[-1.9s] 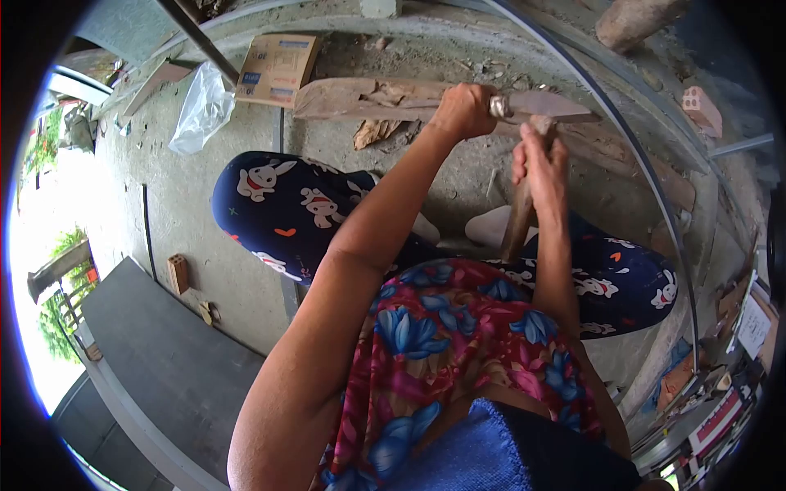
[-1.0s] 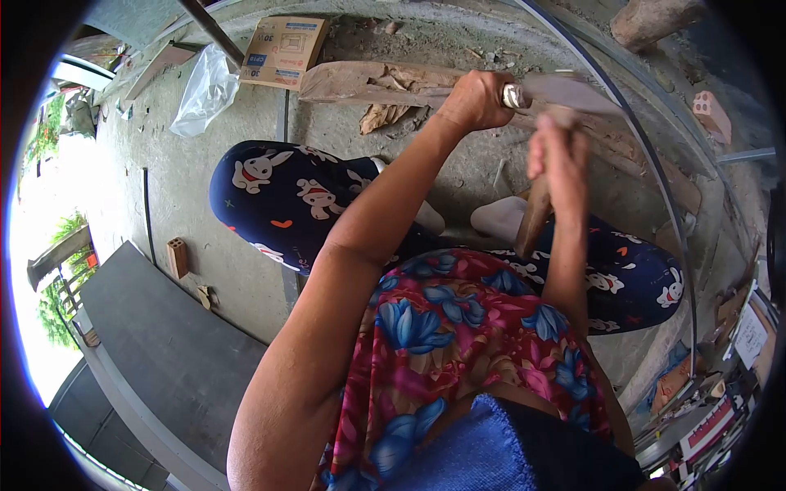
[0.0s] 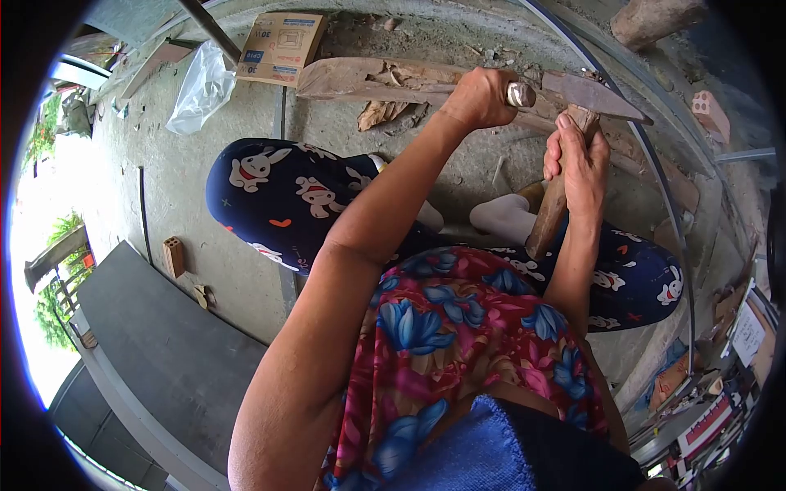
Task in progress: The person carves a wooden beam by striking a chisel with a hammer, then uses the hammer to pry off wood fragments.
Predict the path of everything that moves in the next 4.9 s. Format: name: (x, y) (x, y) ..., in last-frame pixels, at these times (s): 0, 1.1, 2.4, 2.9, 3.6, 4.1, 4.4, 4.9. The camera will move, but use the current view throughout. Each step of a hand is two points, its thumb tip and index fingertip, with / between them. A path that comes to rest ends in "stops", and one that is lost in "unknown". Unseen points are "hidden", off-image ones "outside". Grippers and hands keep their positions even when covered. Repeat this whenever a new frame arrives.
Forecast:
hammer with wooden handle: (578, 126) (550, 122) (601, 129) (582, 128) (612, 140) (572, 126) (593, 132) (632, 144)
right hand: (564, 114)/(557, 128) (536, 113)/(532, 130) (587, 116)/(578, 123) (564, 115)/(557, 124) (600, 124)/(586, 126) (554, 115)/(550, 138) (576, 118)/(570, 135) (626, 122)/(609, 134)

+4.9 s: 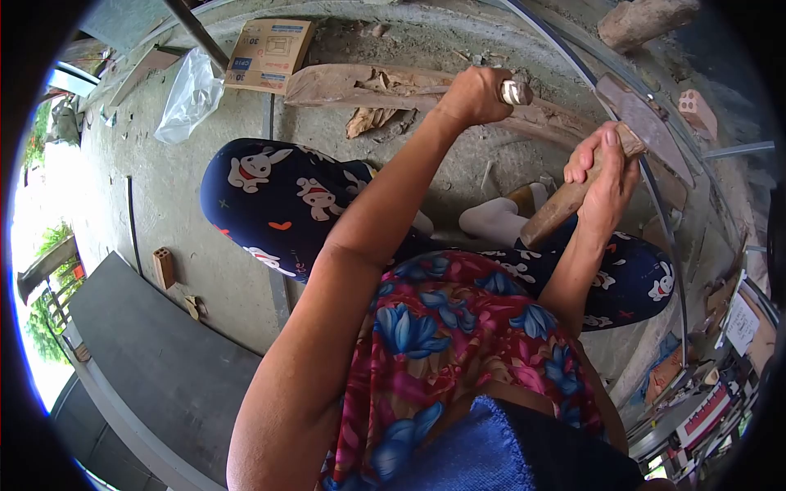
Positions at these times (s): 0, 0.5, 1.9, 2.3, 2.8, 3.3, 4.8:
hammer with wooden handle: (620, 147) (587, 138) (584, 136) (546, 131) (595, 138) (576, 127) (556, 130)
metal chisel: (500, 92) (503, 93) (511, 106) (497, 104) (499, 87) (499, 84) (504, 112)
left hand: (510, 99)/(505, 89) (511, 99)/(507, 86) (515, 112)/(520, 98) (504, 110)/(506, 98) (511, 93)/(507, 81) (508, 86)/(502, 75) (519, 106)/(519, 100)
right hand: (614, 127)/(598, 139) (576, 122)/(565, 135) (574, 123)/(565, 136) (533, 123)/(529, 136) (583, 127)/(572, 129) (554, 115)/(550, 126) (543, 119)/(539, 131)

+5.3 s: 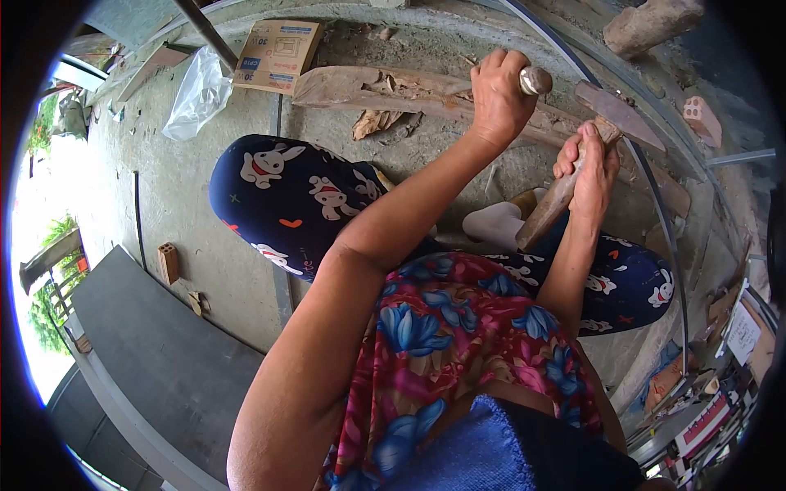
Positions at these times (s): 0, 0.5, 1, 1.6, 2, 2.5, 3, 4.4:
hammer with wooden handle: (599, 137) (599, 138) (607, 144) (615, 146) (607, 142) (580, 139) (560, 137) (568, 126)
metal chisel: (518, 82) (444, 35) (431, 43) (422, 56) (395, 6) (378, 42) (324, 66) outside
left hand: (534, 81)/(524, 69) (473, 30)/(436, 12) (451, 31)/(430, 19) (427, 32)/(408, 21) outside (378, 17)/(370, 14) (316, 47)/(298, 41) (399, 9)/outside
right hand: (590, 123)/(582, 136) (587, 124)/(579, 129) (595, 129)/(590, 128) (602, 131)/(595, 130) (592, 127)/(586, 126) (561, 131)/(558, 128) (539, 130)/(537, 136) (548, 117)/(543, 118)

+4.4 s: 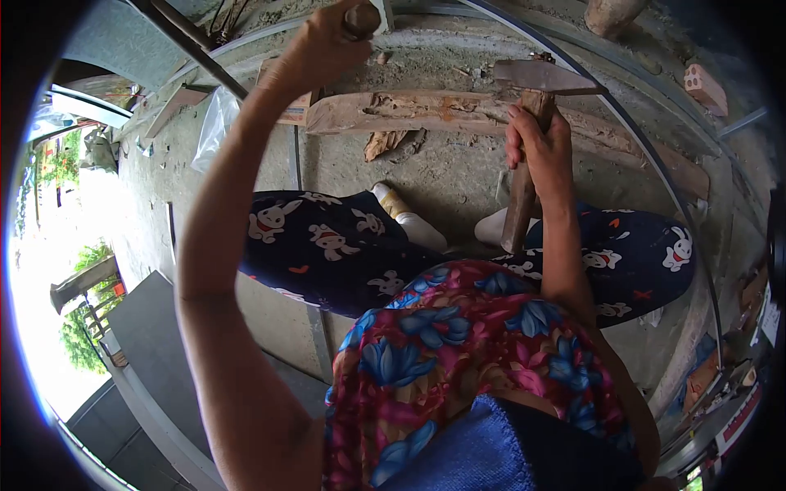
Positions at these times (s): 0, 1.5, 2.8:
hammer with wooden handle: (536, 113) (523, 102) (534, 142)
metal chisel: (359, 31) (476, 137) (481, 119)
left hand: (362, 39)/(366, 16) (487, 142)/(496, 131) (487, 120)/(493, 111)
right hand: (513, 107)/(512, 111) (499, 100)/(503, 104) (523, 131)/(522, 144)

